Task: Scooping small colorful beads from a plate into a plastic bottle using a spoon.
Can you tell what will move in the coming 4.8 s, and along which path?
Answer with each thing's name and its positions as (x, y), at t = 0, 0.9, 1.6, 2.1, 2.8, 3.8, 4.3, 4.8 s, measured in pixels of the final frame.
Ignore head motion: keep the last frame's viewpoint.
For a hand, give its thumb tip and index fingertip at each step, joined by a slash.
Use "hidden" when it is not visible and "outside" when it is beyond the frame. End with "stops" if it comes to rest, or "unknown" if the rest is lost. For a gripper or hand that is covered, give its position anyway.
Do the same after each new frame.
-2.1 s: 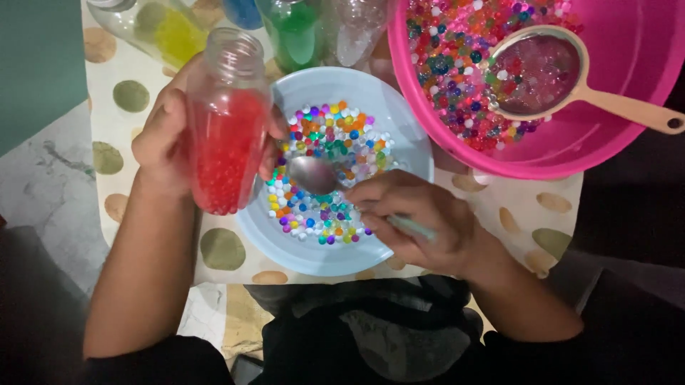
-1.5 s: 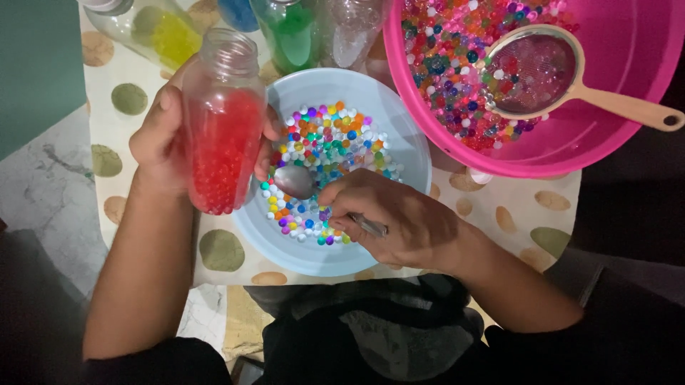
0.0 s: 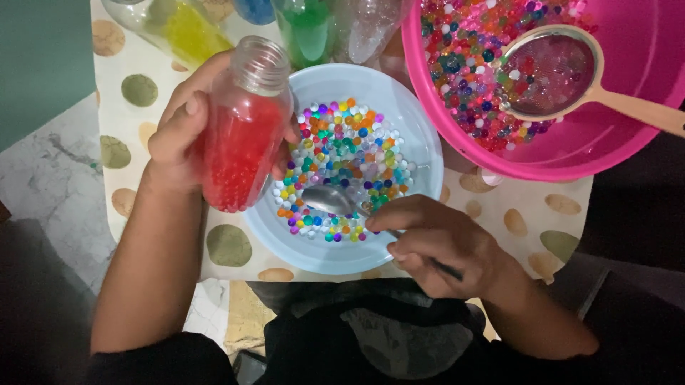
clear plastic bottle of red beads: (245, 130) (247, 135) (249, 139) (263, 169) (234, 144) (235, 133) stops
metal spoon: (372, 220) (355, 218) (375, 204) (433, 156) (377, 164) (343, 174) (343, 177) (343, 180)
left hand: (208, 106)/(276, 82) (209, 113)/(275, 78) (216, 122)/(274, 79) (251, 148)/(301, 115) (190, 110)/(266, 101) (201, 101)/(268, 94) (203, 101)/(269, 89) (203, 100)/(271, 86)
right hand: (408, 258)/(393, 246) (380, 229)/(378, 226) (403, 220)/(403, 218) (457, 202)/(478, 203) (399, 192)/(413, 199) (359, 190)/(365, 183) (359, 190)/(369, 182) (356, 195)/(367, 190)

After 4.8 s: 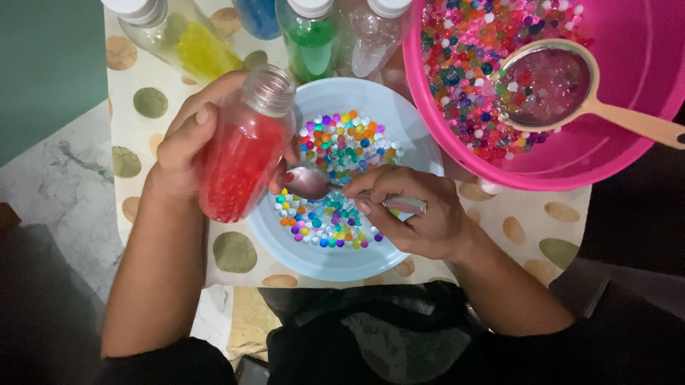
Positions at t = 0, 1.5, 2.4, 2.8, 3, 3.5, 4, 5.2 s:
clear plastic bottle of red beads: (247, 148) (248, 148) (248, 150) (248, 151) (248, 149) (249, 150) (249, 151) (265, 165)
metal spoon: (347, 190) (363, 187) (343, 195) (350, 188) (356, 187) (364, 186) (360, 183) (424, 159)
left hand: (216, 117)/(279, 102) (219, 120)/(278, 100) (222, 125)/(277, 96) (221, 123)/(279, 98) (222, 127)/(279, 98) (223, 124)/(277, 96) (222, 127)/(278, 95) (255, 144)/(297, 107)
right hand: (360, 204)/(370, 200) (376, 204)/(386, 200) (358, 209)/(363, 209) (365, 204)/(371, 200) (373, 203)/(378, 200) (382, 202)/(388, 202) (380, 194)/(384, 192) (445, 189)/(462, 189)

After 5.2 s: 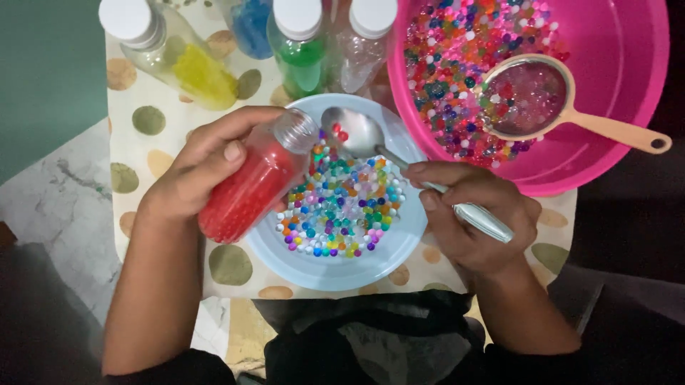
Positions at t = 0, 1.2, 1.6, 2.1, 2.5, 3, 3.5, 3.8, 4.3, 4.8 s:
clear plastic bottle of red beads: (257, 178) (251, 163) stops
metal spoon: (409, 169) (379, 196) (372, 218) (360, 205) (356, 183) (358, 194) (373, 190) (378, 190) (379, 199) (364, 201)
left hand: (247, 158)/(287, 123) (226, 137)/(277, 114) (223, 138)/(273, 112) (227, 141)/(275, 115) stops
right hand: (429, 196)/(445, 196) (399, 224)/(397, 222) (393, 245)/(393, 240) (389, 240)/(388, 228) (373, 209)/(379, 209) (372, 208)/(372, 204) (381, 200)/(384, 196) (390, 201)/(392, 200) (398, 214)/(400, 214) (370, 219)/(378, 212)

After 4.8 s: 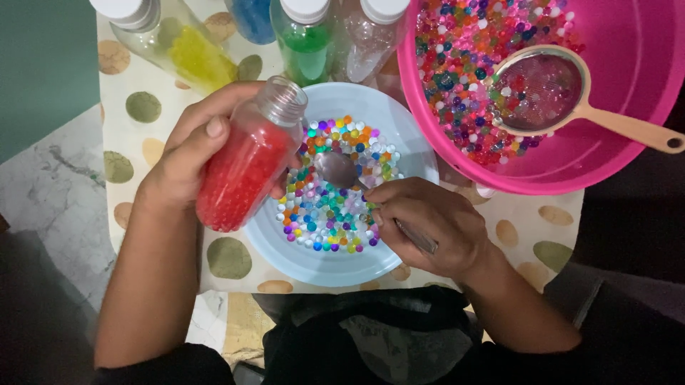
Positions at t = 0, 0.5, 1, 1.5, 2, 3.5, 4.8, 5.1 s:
metal spoon: (369, 197) (366, 189) (361, 186) (364, 186) (364, 193) (328, 214) (333, 238) (333, 246)
right hand: (375, 215)/(384, 209) (379, 207)/(384, 202) (379, 197)/(376, 193) (381, 194)/(378, 187) (381, 219)/(381, 214) (345, 237)/(346, 232) (345, 263)/(351, 255) (345, 276)/(352, 262)

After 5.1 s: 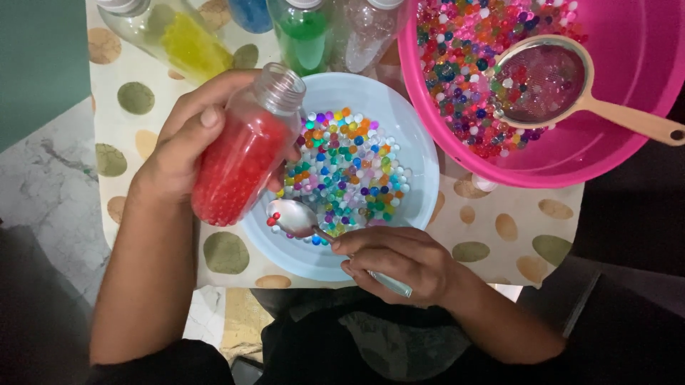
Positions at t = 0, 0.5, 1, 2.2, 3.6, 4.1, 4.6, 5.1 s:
metal spoon: (332, 241) (331, 243) (352, 235) (359, 233) (361, 228) (346, 219) (347, 219) (361, 211)
right hand: (344, 271)/(350, 257) (345, 273)/(355, 264) (366, 267)/(370, 257) (373, 264)/(372, 250) (377, 249)/(377, 242) (364, 243)/(363, 238) (362, 236)/(364, 232) (377, 230)/(380, 224)

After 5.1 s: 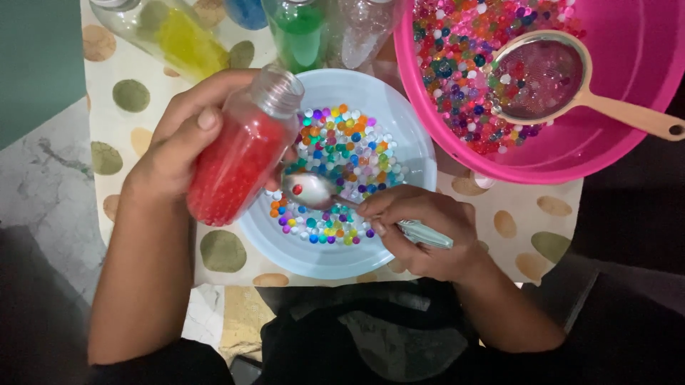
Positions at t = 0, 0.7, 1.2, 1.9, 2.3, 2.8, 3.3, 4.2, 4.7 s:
clear plastic bottle of red beads: (244, 149) (243, 170) (240, 161) stops
metal spoon: (359, 207) (388, 163) (391, 190) (332, 211) (336, 202) (357, 200) (366, 194) (357, 208) (351, 207)
left hand: (222, 126)/(272, 93) (247, 146)/(283, 107) (233, 137)/(276, 103) stops
right hand: (374, 226)/(377, 221) (409, 218)/(418, 209) (405, 199)/(393, 193) (347, 229)/(340, 218) (351, 215)/(357, 197) (371, 197)/(364, 195) (388, 220)/(384, 213) (371, 221)/(371, 217) (363, 211)/(366, 203)

